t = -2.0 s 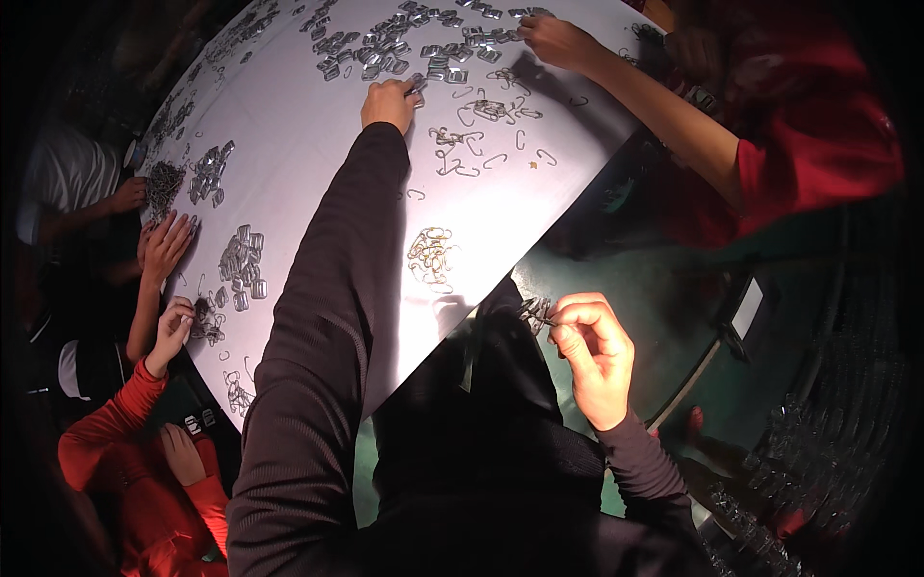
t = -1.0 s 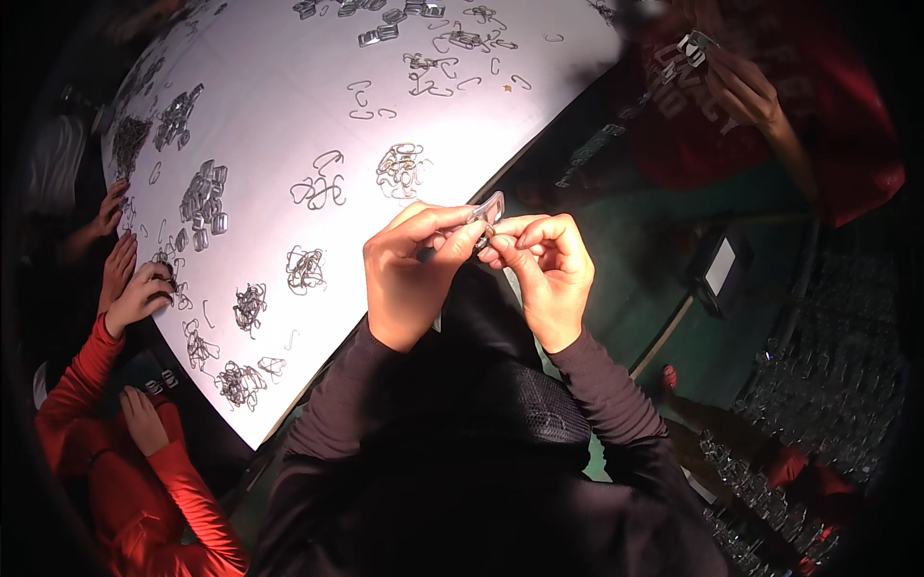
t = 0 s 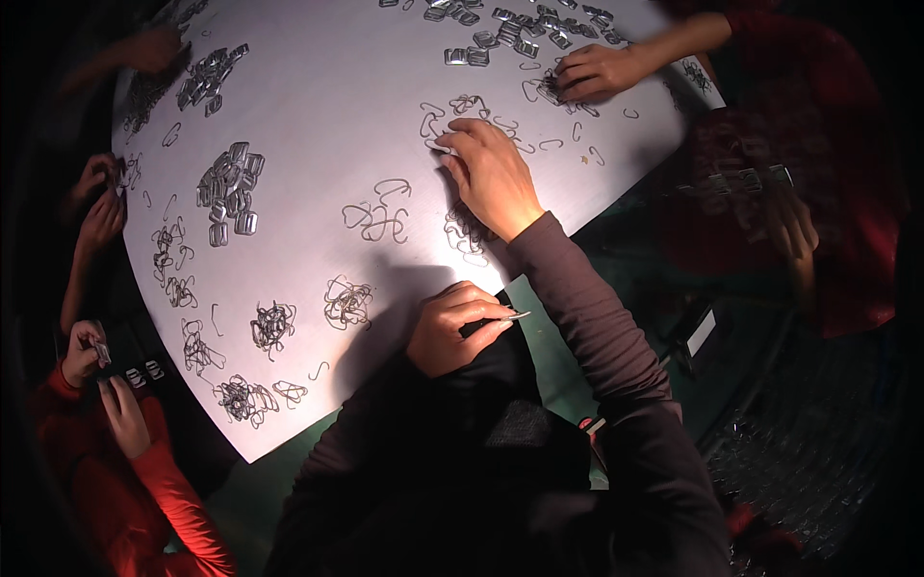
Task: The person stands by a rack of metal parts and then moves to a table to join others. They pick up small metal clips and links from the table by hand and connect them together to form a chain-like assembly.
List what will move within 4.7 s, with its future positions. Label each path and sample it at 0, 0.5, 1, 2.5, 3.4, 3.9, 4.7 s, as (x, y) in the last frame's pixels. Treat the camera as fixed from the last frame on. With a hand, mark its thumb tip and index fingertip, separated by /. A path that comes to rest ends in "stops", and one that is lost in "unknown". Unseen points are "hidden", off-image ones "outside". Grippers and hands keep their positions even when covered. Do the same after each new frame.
rectangular silver link: (456, 56) (456, 56) (456, 56) (484, 57) (601, 313) (560, 343) (532, 359)
left hand: (502, 324)/(508, 315) (507, 325)/(512, 314) (508, 325)/(514, 313) (473, 62)/(472, 55) (565, 320)/(572, 304) (534, 348)/(541, 338) (510, 362)/(517, 346)
right hand: (451, 155)/(451, 136) (455, 106)/(456, 97) (418, 124)/(427, 116) (592, 333)/(600, 327) (570, 322)/(577, 316) (533, 154)/(536, 152) (499, 132)/(502, 130)

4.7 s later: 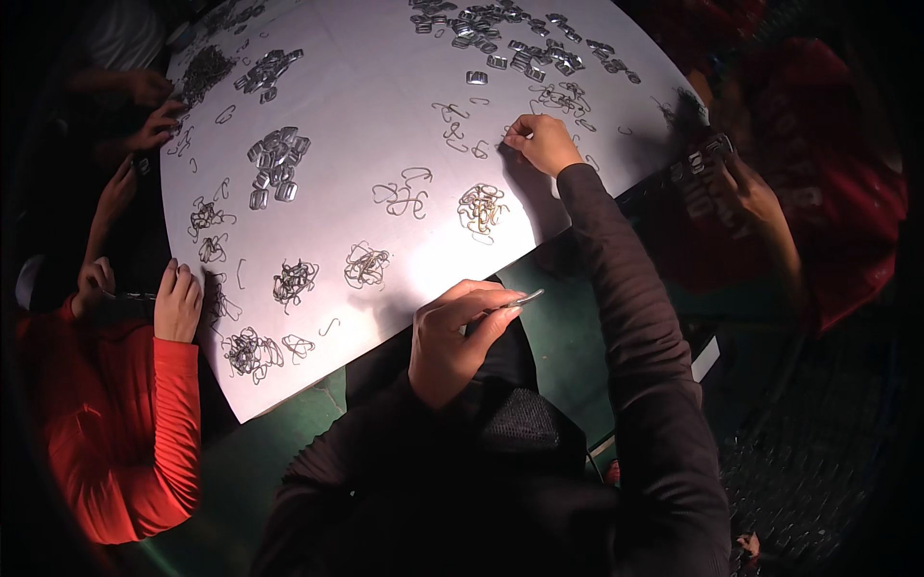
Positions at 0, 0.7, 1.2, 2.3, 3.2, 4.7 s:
chain of metal links and hooks: hidden hidden (558, 295) (552, 281) hidden (571, 269)
rectangular silver link: (525, 299) (549, 288) (579, 292) hidden hidden hidden
rectangular silver link: (478, 78) (478, 78) (478, 78) (570, 249) (553, 281) (569, 268)
curved wire hook: (510, 134) (564, 293) (593, 301) (567, 270) hidden hidden
left hand: (507, 314)/(514, 299) (531, 301)/(524, 288) (474, 114)/(478, 105) (554, 261)/(553, 249) (531, 297)/(533, 284) (553, 283)/(554, 266)
right hand: (508, 141)/(511, 140) (576, 294)/(575, 289) (584, 308)/(595, 301) (572, 283)/(582, 273) (551, 151)/(555, 141) (573, 275)/(585, 272)

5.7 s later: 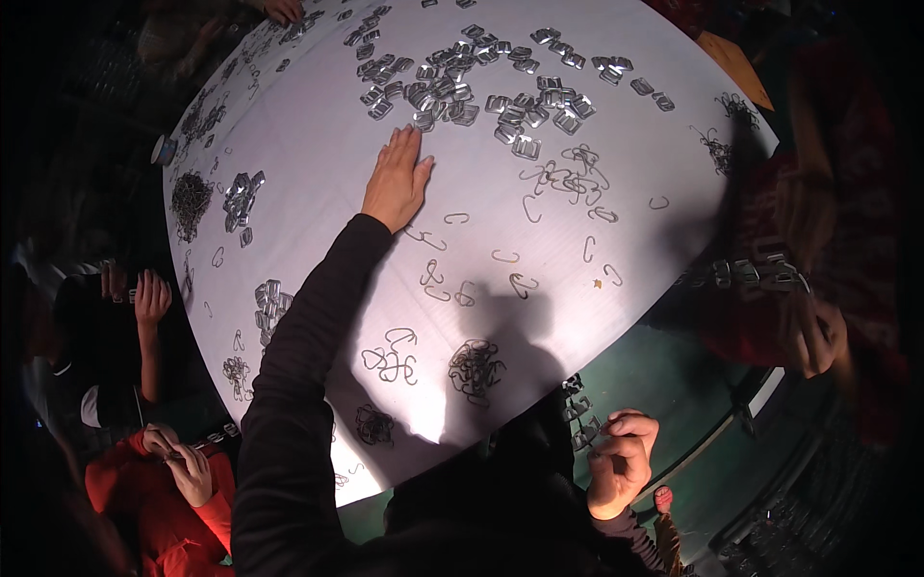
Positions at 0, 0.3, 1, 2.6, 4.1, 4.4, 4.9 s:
chain of metal links and hooks: (580, 415) (580, 417) (569, 437) (548, 471) hidden hidden (519, 491)
pile of silver links: (442, 95) (442, 95) (420, 179) (391, 202) stops
rectangular silver link: hidden hidden hidden (556, 453) (533, 468) (528, 474) (537, 491)
left hand: (429, 161)/(420, 133) (444, 149)/(456, 130) (422, 194)/(423, 155) (537, 466)/(541, 452) (514, 477)/(512, 470) (515, 482)/(511, 476) (448, 275)/(437, 256)
right hand: (587, 456)/(594, 451) (587, 452)/(595, 449) (570, 464)/(581, 459) (555, 474)/(564, 471) (544, 491)/(546, 486) (539, 480)/(544, 476) (548, 498)/(557, 494)

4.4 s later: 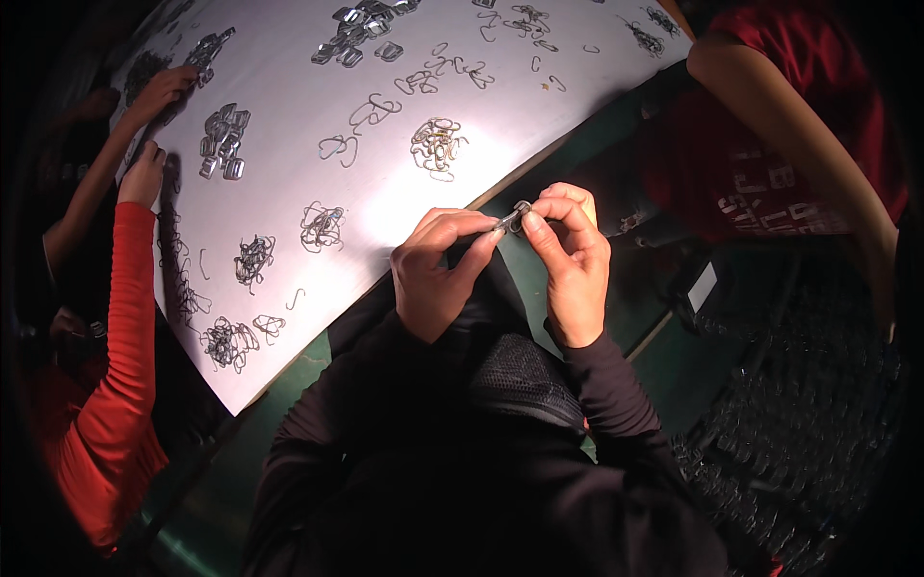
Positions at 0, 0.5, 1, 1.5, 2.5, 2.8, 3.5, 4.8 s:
chain of metal links and hooks: hidden (504, 230) (515, 212) hidden hidden hidden (485, 219) hidden
rectangular silver link: hidden hidden (488, 125) (520, 190) (481, 221) (476, 225) (511, 214) hidden
rectangular silver link: hidden hidden hidden hidden hidden hidden (331, 48) (497, 213)
curved wire hook: (520, 215) (547, 220) (532, 198) hidden hidden hidden hidden hidden
curved wire hook: hidden hidden hidden hidden (487, 188) (489, 207) hidden hidden
left hand: (493, 239)/(489, 226) (411, 68)/(402, 54) (468, 128)/(465, 119) (501, 206)/(497, 193) (468, 238)/(466, 223) (476, 236)/(472, 221) (354, 59)/(347, 55) (478, 223)/(477, 212)
right hand: (524, 220)/(528, 217) (541, 232)/(550, 225) (531, 212)/(540, 203) (523, 210)/(533, 198) (489, 183)/(494, 180) (492, 217)/(497, 210) (510, 232)/(521, 219) (492, 95)/(491, 89)

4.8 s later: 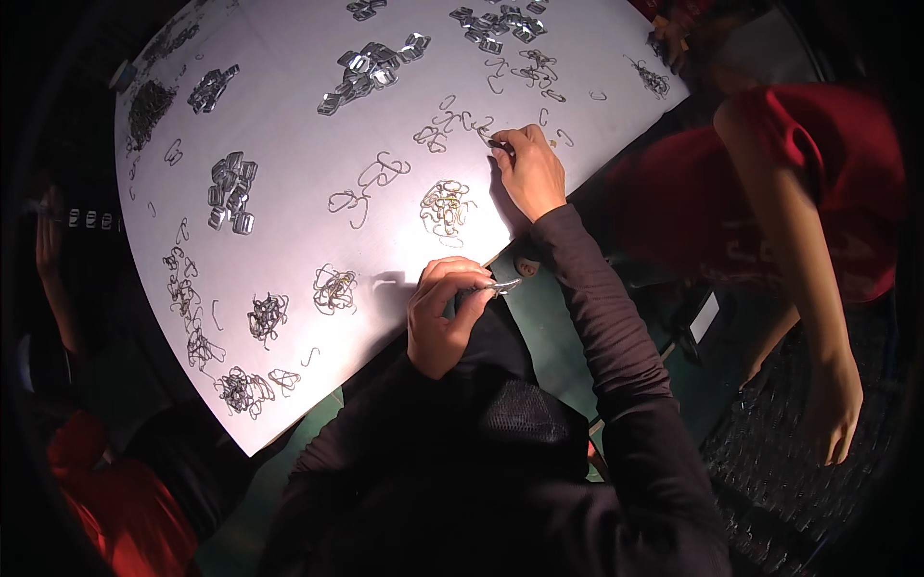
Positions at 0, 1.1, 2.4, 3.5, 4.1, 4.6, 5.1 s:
rectangular silver link: (329, 104) (329, 104) (495, 256) (481, 279) (485, 287) stops
curved wire hook: (488, 140) (519, 291) (506, 278) hidden hidden hidden hidden
bunch of wire hooks: (448, 125) (448, 125) (448, 125) (448, 125) (428, 133) (453, 176) (453, 176)
bunch of wire hooks: (533, 69) (533, 69) (533, 69) (533, 69) (533, 69) (509, 81) (482, 95)
left hand: (485, 294)/(484, 285) (479, 304)/(481, 292) (477, 257)/(477, 243) (462, 287)/(470, 280) (470, 296)/(473, 289) stops
right hand: (500, 153)/(498, 146) (527, 290)/(526, 287) (510, 288)/(519, 279) (403, 462)/(371, 471) (418, 154)/(418, 127) (518, 59)/(520, 46) (464, 110)/(459, 88)

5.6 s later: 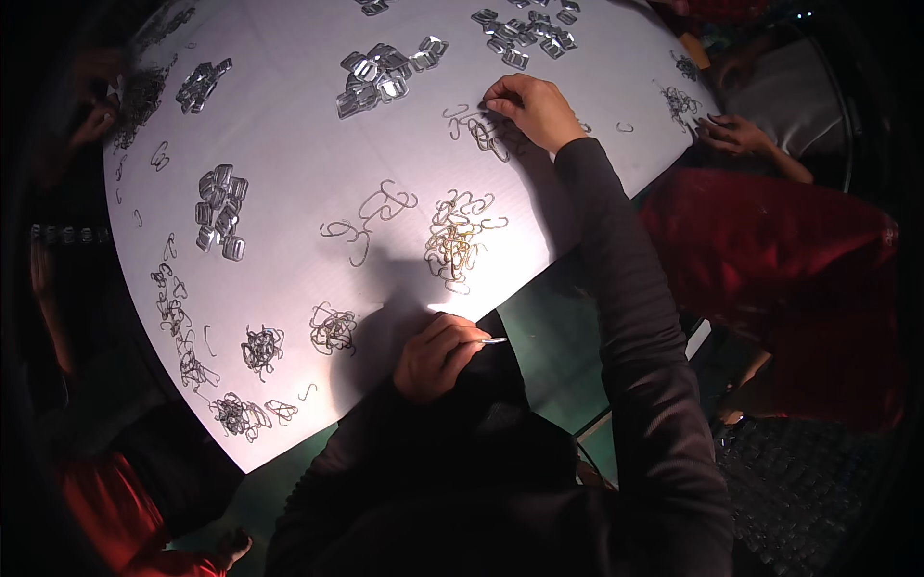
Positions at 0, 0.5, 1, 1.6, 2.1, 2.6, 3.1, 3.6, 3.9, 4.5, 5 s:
chain of metal links and hooks: hidden hidden hidden (490, 340) (502, 362) (504, 372) (486, 358) stops
rectangular silver link: (492, 340) (491, 337) (489, 341) (492, 326) (524, 356) hidden hidden hidden hidden hidden hidden
rectangular silver link: hidden hidden hidden hidden hidden (358, 100) (491, 323) (498, 342) (499, 340) (490, 364) (484, 341)
curved wire hook: hidden hidden (520, 136) (523, 305) (537, 352) (528, 371) (502, 337) (508, 339) hidden hidden hidden
left hand: (475, 343)/(480, 339) (476, 341)/(478, 337) (469, 347)/(475, 338) (471, 341)/(469, 325) (464, 302)/(463, 290) (340, 104)/(335, 95) (494, 320)/(507, 297) (497, 359)/(515, 311) (486, 353)/(493, 331) (480, 377)/(480, 360) (469, 356)/(466, 337)
right hand: (493, 104)/(494, 100) (502, 125)/(505, 112) (523, 143)/(526, 132) (533, 303)/(525, 300) (537, 361)/(542, 354) (543, 377)/(539, 376) (515, 343)/(521, 330) (507, 352)/(517, 344) (523, 329)/(533, 317) (513, 114)/(522, 117) (540, 273)/(536, 270)

